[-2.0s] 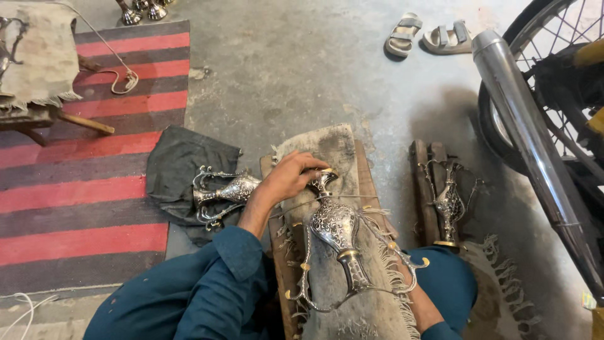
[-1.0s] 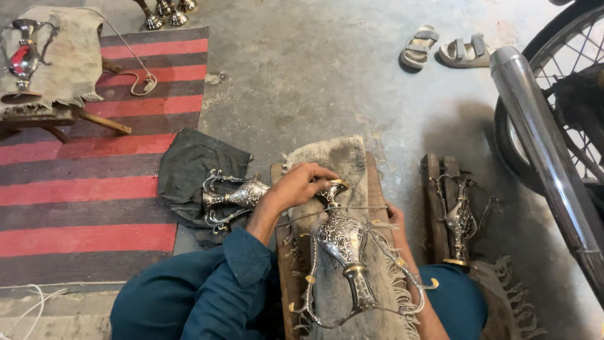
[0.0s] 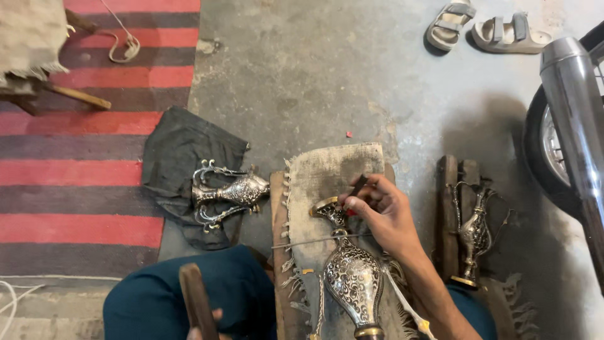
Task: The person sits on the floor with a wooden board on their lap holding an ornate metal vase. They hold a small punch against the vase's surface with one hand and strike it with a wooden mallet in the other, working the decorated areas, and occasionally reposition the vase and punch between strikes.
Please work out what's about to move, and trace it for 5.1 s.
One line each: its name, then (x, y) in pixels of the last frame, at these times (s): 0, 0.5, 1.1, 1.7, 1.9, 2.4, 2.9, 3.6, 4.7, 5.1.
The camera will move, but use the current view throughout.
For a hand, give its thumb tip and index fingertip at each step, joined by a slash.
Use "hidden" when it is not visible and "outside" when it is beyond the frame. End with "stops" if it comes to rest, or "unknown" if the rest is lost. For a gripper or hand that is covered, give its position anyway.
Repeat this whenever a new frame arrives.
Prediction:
wooden stick mallet: (199, 310) (242, 230) (270, 170) (266, 159) (274, 157) (263, 153) (280, 148) (263, 150) (280, 144) (278, 148)
left hand: (226, 320)/(213, 296) (247, 265)/(239, 229) (255, 194)/(269, 151) (262, 174)/(292, 134) (268, 173)/(296, 131) (267, 156)/(298, 129) (277, 170)/(299, 122) (256, 154)/(299, 126) (268, 165)/(300, 119) (272, 159)/(307, 119)
right hand: (353, 201)/(354, 184) (346, 203)/(347, 179) (344, 199)/(348, 176) (341, 198)/(347, 173) (342, 198)/(347, 174) (341, 200)/(347, 180) (344, 200)/(348, 182) (346, 197)/(345, 181) (352, 196)/(355, 176) (351, 196)/(357, 179)

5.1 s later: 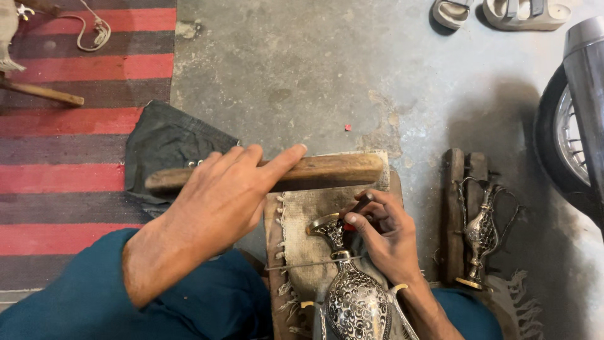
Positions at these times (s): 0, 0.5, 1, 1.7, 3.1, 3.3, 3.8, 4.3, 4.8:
wooden stick mallet: (265, 177) (257, 176) (279, 169) (261, 171) (281, 169) (286, 190) (283, 173) (289, 166) (295, 164)
small metal punch with red wrap: (359, 208) (356, 209) (356, 207) (357, 208) (374, 206) (365, 209) stops
left hand: (260, 187)/(300, 141) (263, 183)/(303, 147) (267, 186)/(302, 141) (264, 175)/(307, 145) (268, 181)/(312, 138) (272, 213)/(306, 156) (275, 195)/(315, 141) (282, 175)/(327, 146) (284, 173)/(328, 138)
right hand: (352, 216)/(359, 196) (351, 218)/(357, 197) (350, 217)/(357, 197) (351, 218)/(356, 200) (367, 215)/(369, 199) (362, 217)/(365, 199) stops

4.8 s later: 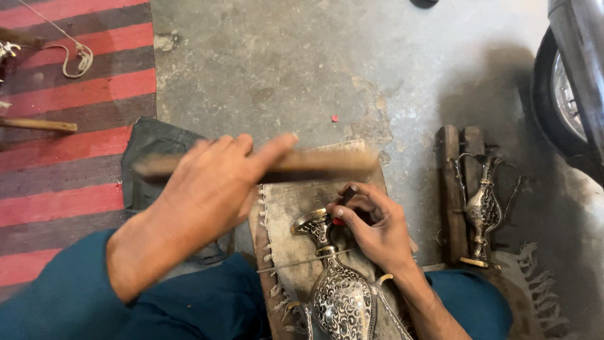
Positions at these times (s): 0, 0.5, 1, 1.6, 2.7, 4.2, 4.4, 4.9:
wooden stick mallet: (255, 167) (250, 165) (270, 156) (247, 160) (196, 300) (208, 246) (209, 243) (205, 236)
small metal punch with red wrap: (343, 201) (345, 201) (344, 201) (346, 202) (309, 216) stops
left hand: (247, 178)/(285, 137) (246, 167)/(289, 137) (255, 181)/(286, 131) (247, 160)/(299, 134) (241, 311)/(215, 268) (201, 255)/(212, 211) (199, 253)/(206, 210) (195, 243)/(212, 201)
right hand: (338, 210)/(342, 193) (339, 210)/(339, 192) (340, 212)/(340, 195) (341, 212)/(341, 198) (309, 227)/(304, 202) (308, 226)/(305, 212) (308, 226)/(304, 209) (305, 228)/(300, 204)

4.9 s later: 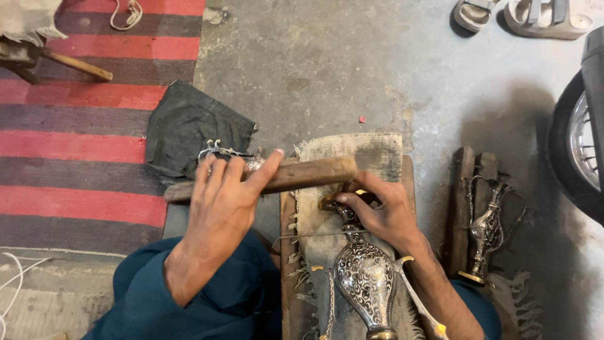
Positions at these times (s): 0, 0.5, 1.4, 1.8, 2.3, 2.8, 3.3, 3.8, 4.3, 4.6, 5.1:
wooden stick mallet: (261, 181) (252, 174) (271, 172) (275, 167) (266, 167) (273, 163) (249, 173) (247, 271) (252, 254) (252, 252) (256, 247)
small metal punch with red wrap: (348, 187) (357, 179) (354, 185) (355, 184) (356, 185) (357, 182) (367, 177) (335, 187) (311, 202) stops
left hand: (248, 187)/(279, 149) (243, 184)/(271, 139) (260, 181)/(297, 138) (257, 175)/(292, 134) (254, 170)/(295, 133) (260, 176)/(292, 129) (249, 180)/(285, 140) (278, 293)/(261, 253) (269, 279)/(243, 240) (266, 280)/(240, 237) (256, 266)/(231, 229)
right hand: (343, 199)/(342, 176) (352, 189)/(353, 169) (348, 195)/(354, 178) (348, 194)/(352, 173) (350, 194)/(354, 174) (351, 190)/(354, 170) (367, 184)/(375, 179) (340, 202)/(327, 183) (317, 215)/(302, 196) (313, 214)/(299, 194) (313, 216)/(300, 201)

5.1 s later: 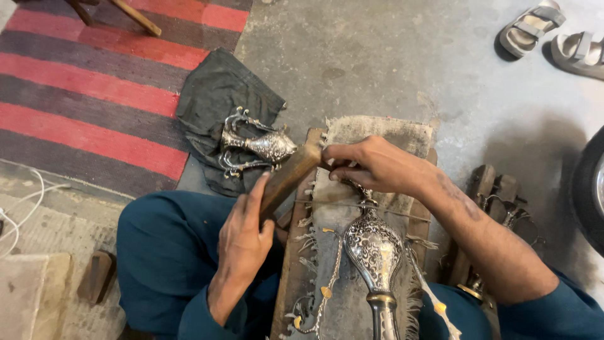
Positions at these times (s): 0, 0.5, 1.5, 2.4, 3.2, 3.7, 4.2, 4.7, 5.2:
wooden stick mallet: (272, 196) (271, 192) (255, 175) (275, 181) (256, 182) (262, 179) (275, 171) (285, 174) (270, 172)
small metal punch with red wrap: (329, 166) (339, 165) (336, 160) (339, 162) (345, 159) stops
left hand: (267, 216)/(254, 171) (276, 215)/(265, 173) (265, 200)/(247, 154) (270, 199)/(263, 156) (279, 207)/(265, 167) (275, 195)/(274, 151) (274, 193)/(271, 150) (278, 193)/(270, 152) (273, 193)/(266, 152)
right hand: (333, 177)/(323, 161) (343, 176)/(334, 157) (340, 173)/(334, 154) (340, 174)/(333, 157) (348, 171)/(337, 150) (349, 173)/(337, 156) (352, 171)/(345, 153) stops

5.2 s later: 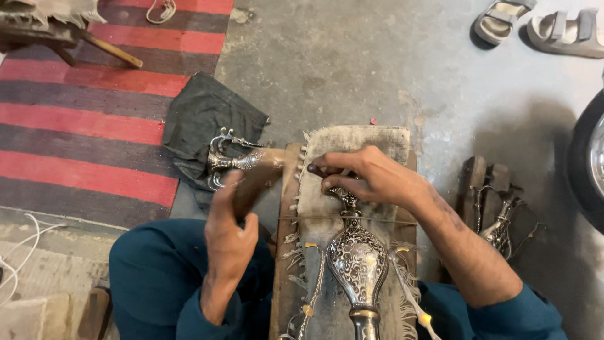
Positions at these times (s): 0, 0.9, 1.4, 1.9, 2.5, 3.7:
wooden stick mallet: (245, 194) (241, 186) (267, 186) (263, 182) (261, 180) (257, 184)
small metal punch with red wrap: (319, 173) (332, 170) (332, 171) (333, 169) (333, 166) (348, 168)
left hand: (252, 213)/(238, 175) (257, 210)/(241, 183) (260, 199)/(256, 158) (255, 197)/(256, 158) (254, 197)/(250, 155) (277, 215)/(270, 190)
right hand: (326, 186)/(313, 166) (335, 185)/(326, 163) (336, 186)/(329, 168) (337, 184)/(331, 163) (337, 180)/(330, 159) (352, 180)/(342, 155)

